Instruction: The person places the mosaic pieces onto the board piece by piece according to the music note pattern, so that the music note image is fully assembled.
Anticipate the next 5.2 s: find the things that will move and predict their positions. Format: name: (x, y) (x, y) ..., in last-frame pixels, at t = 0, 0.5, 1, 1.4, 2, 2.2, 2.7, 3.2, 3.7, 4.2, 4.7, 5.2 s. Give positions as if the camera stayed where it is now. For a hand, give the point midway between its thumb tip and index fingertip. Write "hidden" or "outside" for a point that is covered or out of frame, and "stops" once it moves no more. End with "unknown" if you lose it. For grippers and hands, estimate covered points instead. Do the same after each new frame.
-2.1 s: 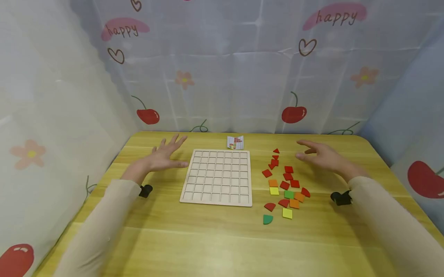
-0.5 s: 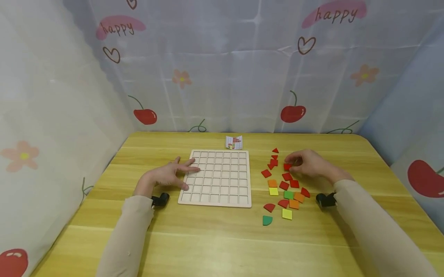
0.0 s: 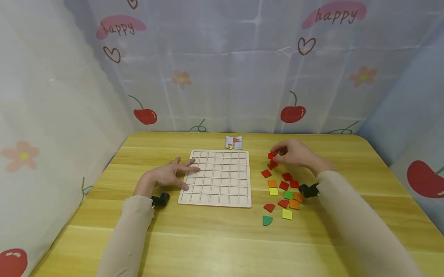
red square tile: (272, 155) (242, 148) (225, 150) (218, 154) stops
red triangle tile: (275, 151) (275, 151) (275, 151) (275, 151) (275, 151) (275, 151) (275, 151) (275, 151) (276, 150) (277, 151) (277, 150) (263, 145)
right hand: (274, 157) (244, 150) (226, 151) (220, 154) (220, 155) (221, 154) (248, 147) (275, 149) (276, 151) (279, 152) (278, 150) (264, 145)

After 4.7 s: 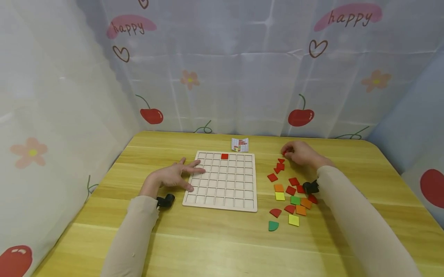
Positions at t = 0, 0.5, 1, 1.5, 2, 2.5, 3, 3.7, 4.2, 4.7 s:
red triangle tile: (284, 153) (270, 147) (249, 148) (233, 155) stops
right hand: (285, 153) (271, 148) (249, 150) (234, 155) (232, 157) (233, 157) (234, 154) (266, 157) (281, 165) (283, 168)

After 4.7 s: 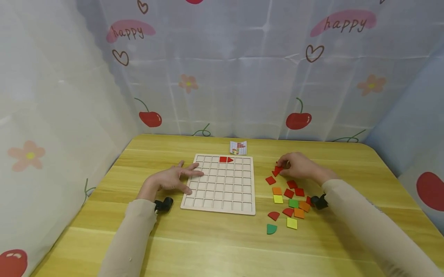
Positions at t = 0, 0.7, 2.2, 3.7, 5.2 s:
red square tile: (278, 168) (277, 166) (226, 162) (222, 166) (222, 166)
right hand: (281, 170) (278, 167) (229, 164) (242, 162) (296, 181)

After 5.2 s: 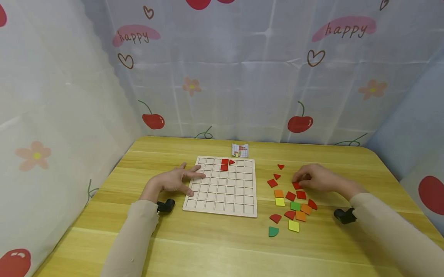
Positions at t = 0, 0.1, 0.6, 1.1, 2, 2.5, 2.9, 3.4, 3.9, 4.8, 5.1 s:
red square tile: (297, 185) (297, 185) (297, 186) (297, 183) (276, 166) (251, 164) (239, 164) (232, 168) stops
right hand: (297, 184) (298, 184) (300, 186) (299, 183) (279, 167) (255, 165) (242, 165) (238, 170) (237, 171) (273, 160) (280, 166)

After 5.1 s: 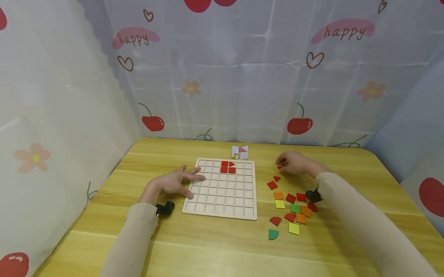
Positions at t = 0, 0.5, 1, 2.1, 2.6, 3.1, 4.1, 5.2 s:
red triangle tile: (280, 168) (283, 168) (285, 166) (285, 163) (269, 161) (248, 165) (238, 170) (239, 171)
right hand: (280, 167) (285, 170) (284, 169) (284, 166) (269, 162) (249, 167) (239, 170) (270, 185)

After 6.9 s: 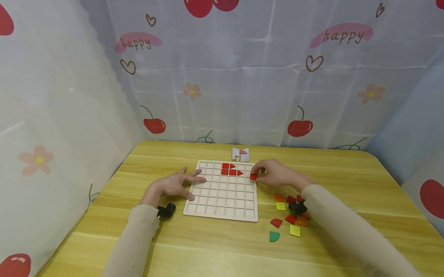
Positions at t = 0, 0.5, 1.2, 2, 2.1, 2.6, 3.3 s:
red square tile: (254, 176) (236, 177) (224, 178) stops
right hand: (256, 178) (238, 179) (226, 180) (239, 180) (241, 180) (252, 184) (285, 192)

